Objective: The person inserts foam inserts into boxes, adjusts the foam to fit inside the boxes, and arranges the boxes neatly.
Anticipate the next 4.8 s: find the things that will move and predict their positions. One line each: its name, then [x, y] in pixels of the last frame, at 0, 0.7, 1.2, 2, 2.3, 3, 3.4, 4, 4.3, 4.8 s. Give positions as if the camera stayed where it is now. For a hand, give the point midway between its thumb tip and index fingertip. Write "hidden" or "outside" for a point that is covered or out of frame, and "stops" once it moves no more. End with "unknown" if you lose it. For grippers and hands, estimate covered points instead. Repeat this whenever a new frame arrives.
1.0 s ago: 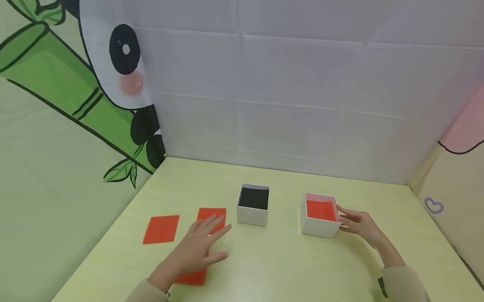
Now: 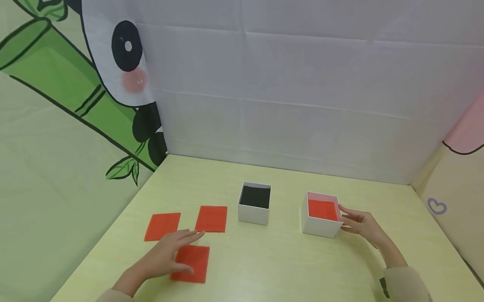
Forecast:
red foam square: [191, 263] [191, 263] [193, 263] [195, 262] [198, 256] [219, 248] [237, 248] [260, 244] [270, 241] [282, 237]
left hand: [194, 250] [185, 256] [185, 257] [187, 257] [191, 252] [210, 247] [227, 248] [249, 244] [259, 241] [271, 236]

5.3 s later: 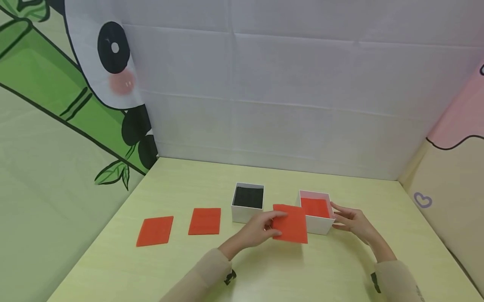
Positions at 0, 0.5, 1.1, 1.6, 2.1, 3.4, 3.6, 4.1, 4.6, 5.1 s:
red foam square: [290, 224] [296, 219] [303, 207] [312, 202] [315, 202] [315, 206] stops
left hand: [278, 224] [284, 216] [288, 202] [298, 198] [301, 197] [303, 205] [305, 203] stops

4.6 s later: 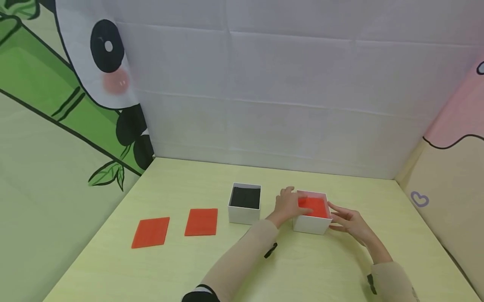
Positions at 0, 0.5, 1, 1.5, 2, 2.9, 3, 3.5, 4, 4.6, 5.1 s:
left hand: [302, 202] [302, 203] [302, 212] [297, 223] [284, 231] [258, 243] [254, 243] [235, 237] [211, 228] [198, 219] [192, 221]

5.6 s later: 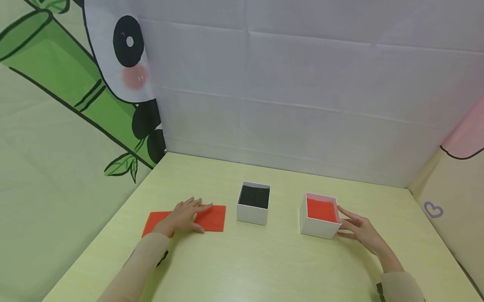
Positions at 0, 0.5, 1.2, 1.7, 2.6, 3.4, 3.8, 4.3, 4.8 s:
red foam square: [210, 218] [210, 218] [208, 214] [209, 214] [205, 209] [212, 217] [221, 229] [232, 240] [252, 240]
left hand: [202, 217] [202, 216] [201, 214] [197, 209] [193, 200] [199, 213] [207, 223] [218, 233] [236, 234]

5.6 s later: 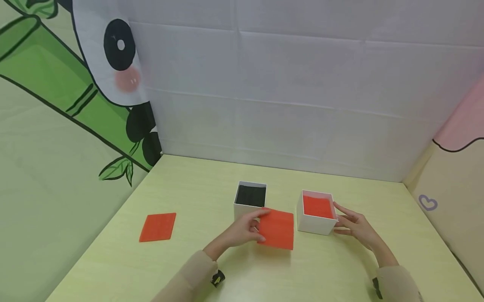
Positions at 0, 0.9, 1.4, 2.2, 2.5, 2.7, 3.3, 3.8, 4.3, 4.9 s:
red foam square: [276, 228] [295, 208] [304, 199] [314, 200] [318, 202] [318, 202] [318, 203] [319, 204] stops
left hand: [261, 224] [280, 204] [288, 193] [297, 192] [301, 194] [301, 196] [302, 199] [304, 202] [304, 205] [320, 203]

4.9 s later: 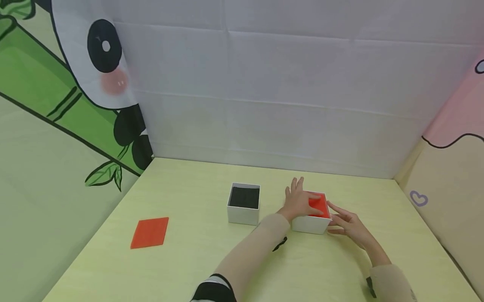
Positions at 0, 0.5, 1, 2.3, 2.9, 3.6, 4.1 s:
left hand: [313, 203] [315, 204] [314, 206] [296, 208] [295, 208] [308, 204] [307, 210]

